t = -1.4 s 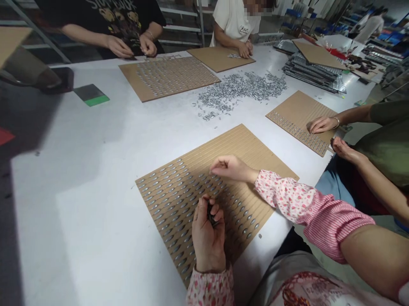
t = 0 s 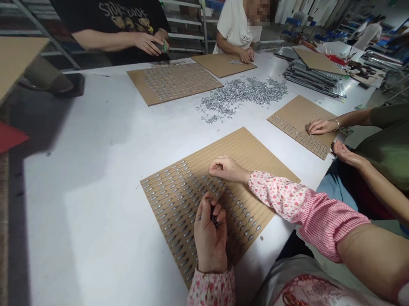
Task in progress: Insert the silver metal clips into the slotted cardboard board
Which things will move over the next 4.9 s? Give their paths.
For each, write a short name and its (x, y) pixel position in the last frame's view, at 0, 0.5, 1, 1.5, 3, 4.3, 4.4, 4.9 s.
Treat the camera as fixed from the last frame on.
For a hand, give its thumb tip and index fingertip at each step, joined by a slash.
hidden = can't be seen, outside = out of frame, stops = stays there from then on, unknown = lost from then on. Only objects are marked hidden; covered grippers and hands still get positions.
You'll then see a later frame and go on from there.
left hand: (207, 199)/(208, 194) (201, 201)/(204, 194) (205, 203)/(205, 202) (204, 203)/(205, 202) (207, 203)/(206, 199) (204, 203)/(202, 192) (203, 203)/(202, 193) unknown
right hand: (209, 174)/(211, 175) (205, 180)/(207, 179) (201, 172)/(200, 174) (189, 192)/(189, 190) (182, 192)/(187, 191) (206, 201)/(206, 195) (206, 202)/(204, 196) (203, 172)/(201, 168)

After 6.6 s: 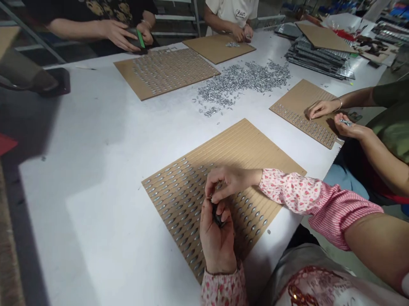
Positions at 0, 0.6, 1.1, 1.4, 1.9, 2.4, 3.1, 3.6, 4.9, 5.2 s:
right hand: (213, 202)/(209, 198) (211, 201)/(212, 200) (214, 202)/(212, 200) (213, 196)/(211, 195) (214, 154)/(215, 157) (209, 158)/(203, 159) (210, 179)/(207, 176) (201, 162)/(202, 162) (208, 195)/(209, 194) (204, 154)/(207, 157)

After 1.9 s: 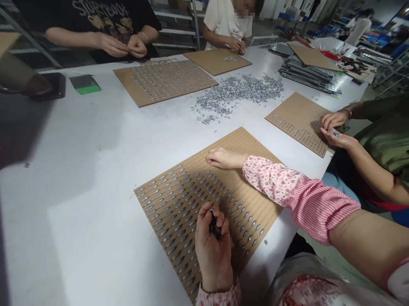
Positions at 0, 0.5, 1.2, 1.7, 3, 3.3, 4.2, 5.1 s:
left hand: (212, 211)/(210, 208) (213, 209)/(209, 206) (209, 209)/(208, 210) (206, 212)/(207, 207) (202, 210)/(208, 208) (207, 210)/(208, 205) (212, 209)/(208, 205) (205, 212)/(205, 211)
right hand: (211, 162)/(212, 165) (206, 166)/(200, 167) (207, 188)/(204, 185) (198, 170)/(199, 170) (205, 204)/(206, 203) (201, 162)/(205, 165) (201, 165)/(203, 165) (193, 166)/(191, 166)

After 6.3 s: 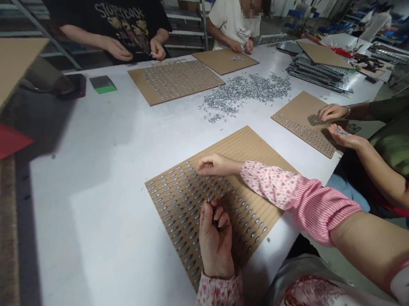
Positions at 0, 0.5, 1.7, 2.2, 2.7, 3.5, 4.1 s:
left hand: (207, 205)/(208, 204) (210, 208)/(209, 201) (209, 202)/(212, 200) (211, 206)/(211, 203) (210, 205)/(211, 198) (210, 207)/(212, 196) (211, 204)/(213, 202)
right hand: (199, 175)/(198, 174) (203, 159)/(206, 160) (210, 202)/(210, 200) (193, 160)/(196, 161) (200, 180)/(199, 179) (206, 156)/(207, 159) (200, 154)/(202, 156)

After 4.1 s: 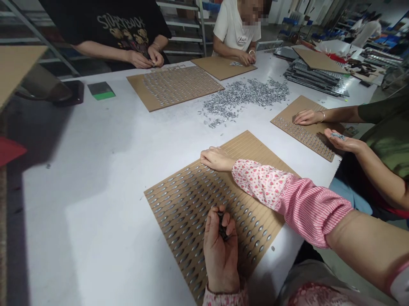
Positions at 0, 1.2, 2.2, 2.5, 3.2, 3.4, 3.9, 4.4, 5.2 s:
right hand: (201, 160)/(204, 162) (193, 159)/(192, 159) (210, 201)/(208, 200) (214, 212)/(216, 212) (210, 195)/(211, 191) (203, 161)/(205, 160) (200, 158)/(203, 159) (201, 163)/(205, 159) (203, 170)/(207, 160)

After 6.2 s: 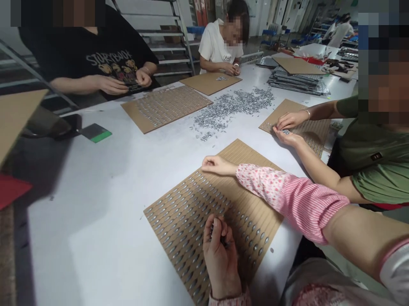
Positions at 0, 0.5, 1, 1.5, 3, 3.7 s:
handful of silver metal clips: (224, 239) (276, 265) (287, 274) (284, 264) (281, 259) (282, 259)
left hand: (218, 219)/(214, 217) (269, 237)/(268, 240) (279, 254)/(279, 248) (275, 250)/(277, 240) (268, 246)/(271, 237) (274, 245)/(275, 236)
right hand: (199, 173)/(204, 172) (276, 241)/(270, 237) (276, 222)/(273, 224) (272, 226)/(272, 226) (283, 250)/(280, 243) (261, 220)/(264, 216)

